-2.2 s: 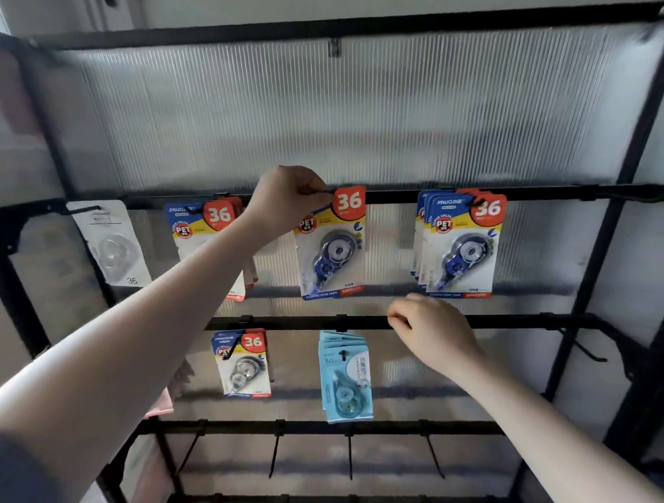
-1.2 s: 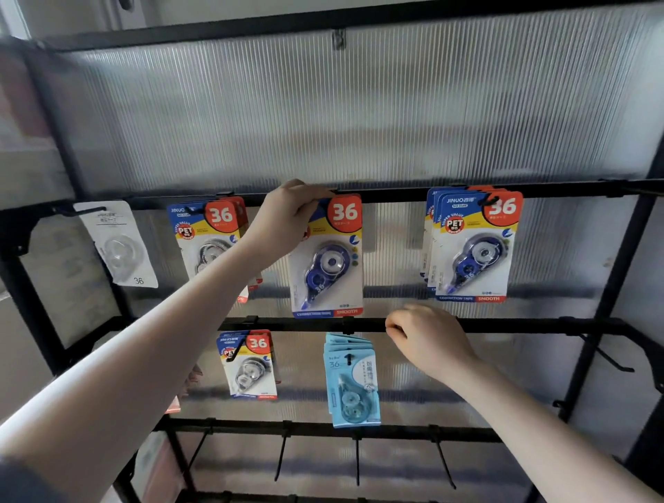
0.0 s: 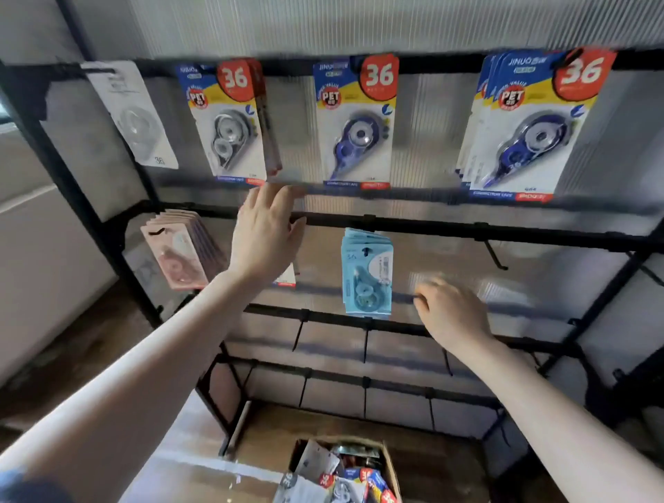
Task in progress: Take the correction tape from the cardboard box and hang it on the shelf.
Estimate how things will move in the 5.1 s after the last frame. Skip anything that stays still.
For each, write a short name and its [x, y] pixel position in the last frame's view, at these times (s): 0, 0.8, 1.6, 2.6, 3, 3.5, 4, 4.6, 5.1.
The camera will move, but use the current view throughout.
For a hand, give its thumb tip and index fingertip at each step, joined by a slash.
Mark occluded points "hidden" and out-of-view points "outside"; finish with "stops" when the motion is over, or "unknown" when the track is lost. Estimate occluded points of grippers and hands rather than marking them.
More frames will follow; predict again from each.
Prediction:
gray correction tape pack with red 36 label: [305, 492] [305, 492] [305, 492] [301, 494] [302, 488] [297, 428] [289, 367] [308, 349] [298, 362]
purple correction tape pack: hidden outside outside outside [370, 498] [359, 425] [370, 370] [396, 338] [400, 343]
left hand: [298, 222]/[297, 195] [296, 490]/[292, 471] outside/[283, 486] [290, 502]/[287, 502] [293, 486]/[293, 486] [295, 418]/[294, 416] [293, 346]/[292, 344] [296, 318]/[302, 317] [286, 334]/[294, 329]
right hand: [420, 286]/[420, 294] [382, 483]/[387, 474] outside outside [378, 481]/[378, 487] [373, 420]/[370, 422] [381, 350]/[382, 355] [404, 307]/[407, 317] [404, 314]/[405, 319]

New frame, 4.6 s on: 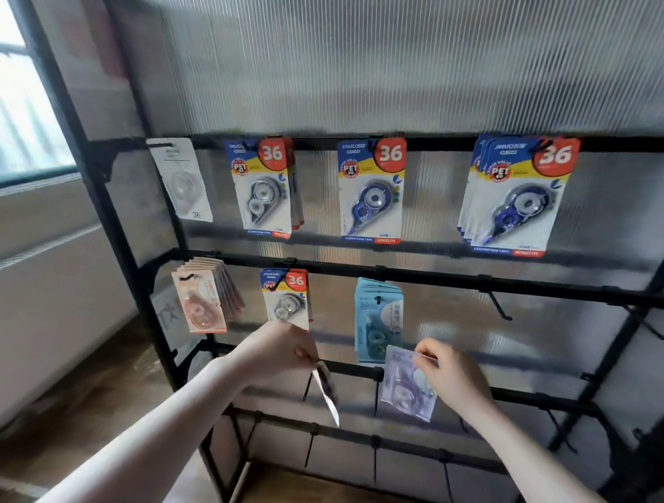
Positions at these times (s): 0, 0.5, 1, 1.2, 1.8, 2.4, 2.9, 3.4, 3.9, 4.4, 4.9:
gray correction tape pack with red 36 label: [326, 392] [314, 406] [327, 358] [319, 353] [219, 304] [241, 317] [269, 321] [267, 319] [270, 318] [266, 313] [271, 318]
purple correction tape pack: [410, 384] [413, 390] [424, 367] [421, 359] [304, 324] [295, 334] [313, 328] [320, 326] [316, 332] [325, 335] [320, 331]
left hand: [314, 361]/[319, 361] [303, 378]/[310, 373] [329, 320]/[339, 311] [323, 321]/[331, 314] [224, 272]/[229, 265] [247, 288]/[251, 280] [278, 283]/[283, 275] [266, 287]/[276, 279] [268, 292]/[277, 284] [264, 282]/[275, 278] [264, 285]/[274, 278]
right hand: [415, 354]/[419, 363] [416, 361]/[417, 366] [423, 335]/[427, 342] [422, 329]/[427, 336] [325, 295]/[327, 302] [318, 310]/[318, 314] [335, 307]/[336, 309] [342, 306]/[342, 309] [335, 312]/[337, 314] [343, 314]/[346, 317] [337, 311]/[340, 313]

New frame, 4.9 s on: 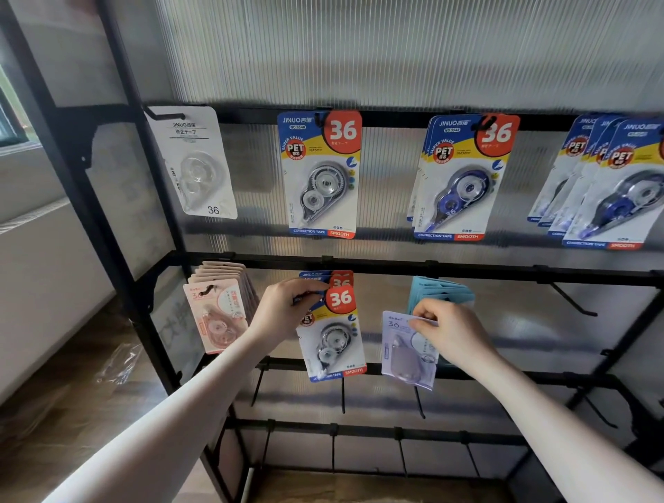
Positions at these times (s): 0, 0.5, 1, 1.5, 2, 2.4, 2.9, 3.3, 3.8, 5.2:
gray correction tape pack with red 36 label: [331, 335] [335, 337] [324, 334] [326, 336] [331, 333] [325, 338] [329, 316] stops
purple correction tape pack: [410, 351] [404, 352] [404, 351] [405, 352] [403, 353] [403, 353] [411, 354] [440, 354] [571, 349] [622, 335]
left hand: [313, 295]/[324, 285] [311, 297]/[326, 287] [318, 303]/[332, 293] [318, 297]/[323, 289] [318, 296]/[321, 294] [318, 290]/[322, 288] [318, 282]/[322, 277] [318, 279]/[320, 273] [439, 323]/[439, 315] [514, 320]/[520, 310]
right hand: [408, 320]/[414, 323] [404, 322]/[408, 326] [404, 321]/[410, 325] [404, 324]/[408, 327] [403, 325]/[406, 326] [402, 325]/[407, 327] [410, 326]/[414, 328] [441, 324]/[443, 327] [570, 312]/[566, 318] [615, 296]/[607, 298]

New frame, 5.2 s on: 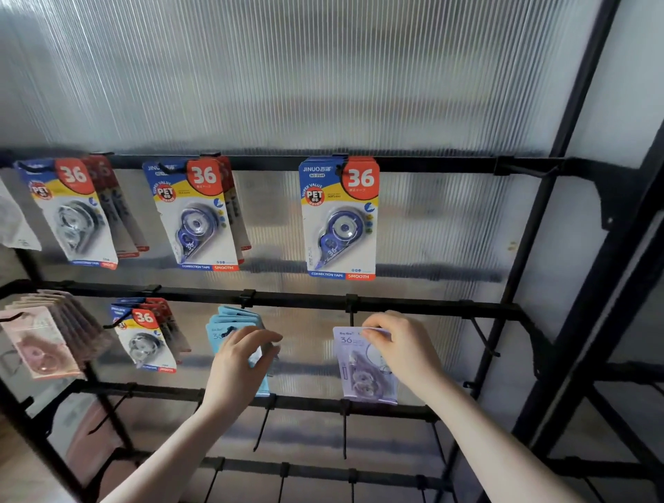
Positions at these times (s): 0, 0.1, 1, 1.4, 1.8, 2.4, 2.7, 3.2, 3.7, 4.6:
purple correction tape pack: [366, 365] [369, 365] [409, 326] [396, 342] [367, 362] [356, 374] [354, 369] [351, 346] [352, 347] hidden
left hand: [274, 349]/[280, 339] [280, 350]/[286, 340] [331, 330]/[335, 318] [319, 336]/[323, 325] [311, 337]/[315, 328] [303, 333]/[306, 324] [299, 332]/[303, 324] [277, 351]/[281, 342] [243, 388]/[245, 373] outside
right hand: [364, 326]/[362, 328] [368, 326]/[367, 327] [420, 287]/[419, 291] [400, 302]/[399, 310] [363, 322]/[363, 328] [356, 338]/[348, 333] [356, 330]/[349, 322] [358, 310]/[354, 306] [355, 327]/[352, 320] outside

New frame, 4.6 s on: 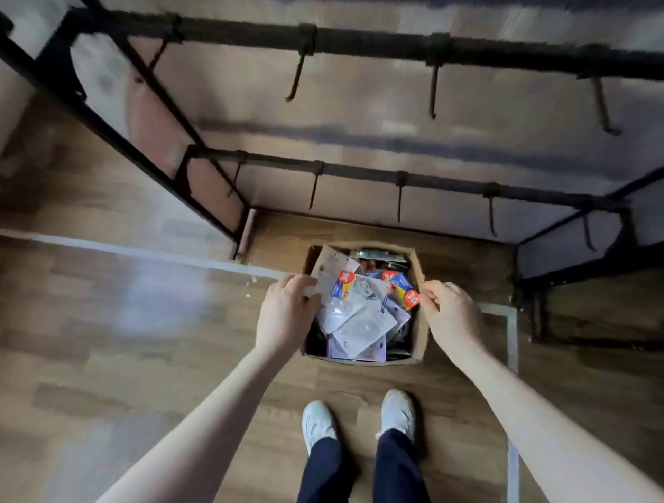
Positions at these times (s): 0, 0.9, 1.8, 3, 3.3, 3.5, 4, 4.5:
white correction tape pack: [364, 330] [363, 330] [385, 333] [404, 317] [408, 304] [413, 280] hidden hidden
white correction tape pack: [336, 313] [341, 310] [351, 314] [328, 299] [330, 295] [313, 271] outside hidden
left hand: [316, 295]/[314, 283] [344, 312]/[323, 310] [346, 320]/[325, 311] [303, 320]/[302, 315] [303, 326]/[308, 308] [291, 316]/[289, 296] [126, 167]/[166, 113] unknown
right hand: [425, 295]/[420, 290] [378, 320]/[383, 321] [410, 321]/[408, 327] [422, 310]/[422, 314] [431, 292]/[430, 299] [440, 259]/[440, 265] outside unknown

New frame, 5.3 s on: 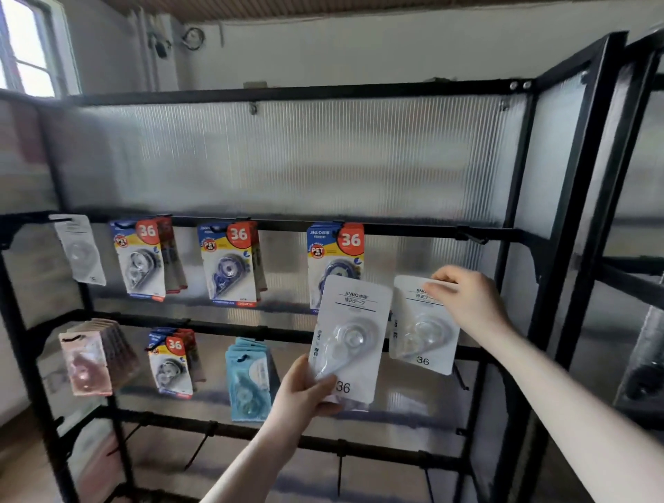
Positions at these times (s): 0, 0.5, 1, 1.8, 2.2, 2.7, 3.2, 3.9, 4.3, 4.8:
white correction tape pack: [425, 325] [358, 334] [193, 341] outside [4, 243] [3, 249] [4, 250] [31, 249] outside outside
white correction tape pack: [350, 339] [284, 345] [148, 347] outside outside [6, 299] outside outside [3, 292] [15, 297]
left hand: [335, 383]/[329, 371] [269, 387]/[262, 379] [129, 397]/[124, 389] outside outside outside outside outside outside outside/[13, 320]
right hand: [423, 285]/[427, 289] [360, 294]/[363, 296] [214, 298]/[211, 302] [21, 234]/[27, 236] [32, 207]/[35, 209] [41, 213]/[36, 206] [37, 208]/[34, 204] [61, 215]/[58, 212] [35, 206]/[37, 208] [20, 260]/[29, 257]

